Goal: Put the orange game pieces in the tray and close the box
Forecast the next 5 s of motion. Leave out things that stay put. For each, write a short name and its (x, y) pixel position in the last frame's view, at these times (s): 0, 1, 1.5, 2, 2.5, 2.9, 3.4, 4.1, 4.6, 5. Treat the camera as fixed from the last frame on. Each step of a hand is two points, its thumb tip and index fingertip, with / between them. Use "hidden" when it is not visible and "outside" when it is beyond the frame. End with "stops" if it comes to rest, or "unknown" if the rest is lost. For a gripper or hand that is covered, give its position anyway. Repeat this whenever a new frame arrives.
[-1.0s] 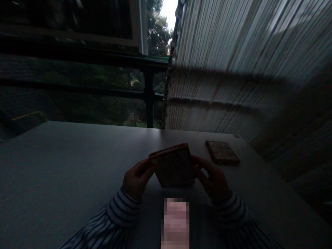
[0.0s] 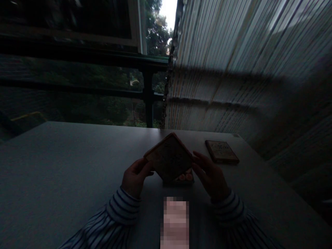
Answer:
printed square box lid: (169, 158) (175, 161) (173, 157) (170, 152) (172, 151) (173, 149) (172, 148) (174, 150) (172, 152) (172, 155)
left hand: (152, 162)/(150, 160) (154, 163)/(153, 159) (152, 162)/(151, 159) (151, 161)/(149, 158) (154, 163)/(153, 159) (157, 164)/(154, 158) (156, 163)/(152, 157) (157, 165)/(155, 156) (157, 170)/(156, 156) (157, 171)/(157, 159)
right hand: (193, 165)/(192, 152) (198, 162)/(195, 152) (196, 163)/(196, 149) (189, 170)/(189, 153) (188, 171)/(188, 154) (192, 168)/(192, 152) (190, 172)/(188, 157) stops

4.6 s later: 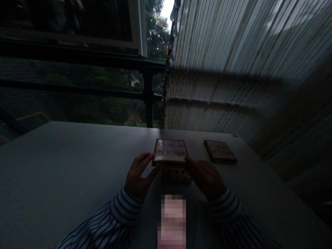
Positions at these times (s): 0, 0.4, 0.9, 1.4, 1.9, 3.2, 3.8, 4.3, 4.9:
printed square box lid: (171, 151) (170, 153) (171, 154) (178, 149) (180, 140) (178, 147) stops
left hand: (156, 168)/(154, 154) (156, 168)/(156, 158) (155, 168)/(156, 157) (160, 156)/(162, 144) (165, 141)/(167, 136) (165, 147)/(168, 143) (165, 148)/(168, 144) stops
right hand: (190, 170)/(185, 157) (189, 171)/(185, 158) (191, 170)/(188, 158) (197, 158)/(194, 147) (197, 145)/(194, 138) (194, 150)/(190, 146) (193, 151)/(191, 148) (194, 151)/(191, 149) (195, 152)/(193, 150)

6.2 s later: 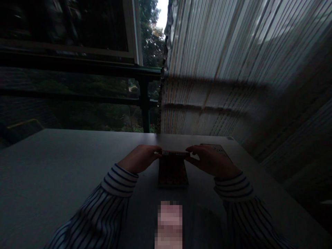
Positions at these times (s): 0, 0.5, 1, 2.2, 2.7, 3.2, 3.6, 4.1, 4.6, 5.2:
printed square box lid: (175, 153) (173, 155) (174, 156) (174, 160) (174, 161) (174, 163) (174, 163) (173, 163) stops
left hand: (161, 156)/(163, 153) (161, 158)/(164, 154) (163, 158)/(165, 154) (161, 163)/(163, 158) (160, 165)/(164, 159) (159, 168)/(163, 161) (159, 169)/(163, 162) (159, 172)/(162, 163) (159, 173)/(163, 165) (159, 177)/(163, 168)
right hand: (189, 159)/(186, 151) (189, 159)/(185, 157) (189, 160)/(185, 158) (190, 164)/(185, 162) (190, 165)/(185, 160) (190, 169)/(185, 161) (189, 171)/(186, 164) (190, 174)/(186, 168) (190, 176)/(186, 169) (190, 179)/(186, 170)

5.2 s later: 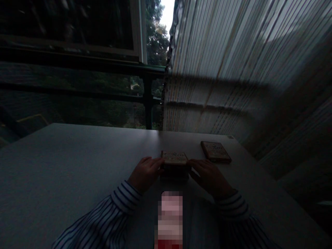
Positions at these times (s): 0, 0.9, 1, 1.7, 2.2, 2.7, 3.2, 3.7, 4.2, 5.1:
left hand: (162, 170)/(165, 161) (161, 172)/(165, 166) (161, 172)/(164, 166) (161, 174)/(165, 169) (160, 175)/(165, 170) (160, 176)/(164, 171) (160, 176)/(164, 171) (160, 177)/(164, 173) (160, 178)/(164, 173) (163, 178)/(167, 169)
right hand: (191, 172)/(187, 164) (192, 175)/(187, 168) (192, 175)/(186, 168) (189, 177)/(184, 171) (188, 178)/(183, 172) stops

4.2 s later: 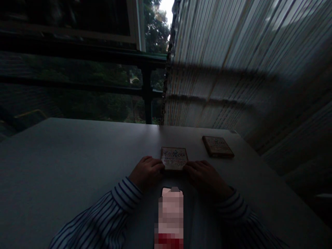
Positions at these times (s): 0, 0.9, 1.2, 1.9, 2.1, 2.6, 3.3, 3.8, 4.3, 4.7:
left hand: (161, 173)/(165, 168) (164, 173)/(168, 164) (164, 174)/(168, 165) (165, 174)/(168, 166) (164, 174)/(167, 166) (167, 172)/(169, 164) (168, 169)/(171, 165) (173, 160)/(172, 149) stops
right hand: (189, 175)/(184, 170) (189, 175)/(183, 168) (189, 175)/(182, 169) (189, 175)/(183, 171) (188, 175)/(182, 170) (188, 176)/(182, 170) (184, 171)/(179, 163) (184, 171)/(179, 165) (176, 158)/(172, 148) (181, 159)/(179, 147)

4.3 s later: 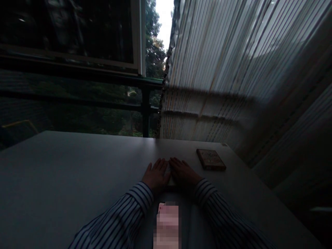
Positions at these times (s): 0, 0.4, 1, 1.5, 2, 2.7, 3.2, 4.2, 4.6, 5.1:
left hand: (169, 174)/(168, 162) (170, 175)/(168, 163) (169, 174)/(170, 164) (166, 177)/(167, 167) (163, 175)/(163, 165) (161, 175)/(161, 170) (158, 171)/(161, 167) (160, 170)/(160, 168) stops
right hand: (172, 171)/(169, 161) (177, 172)/(174, 161) (178, 180)/(176, 165) (177, 180)/(175, 165) unknown

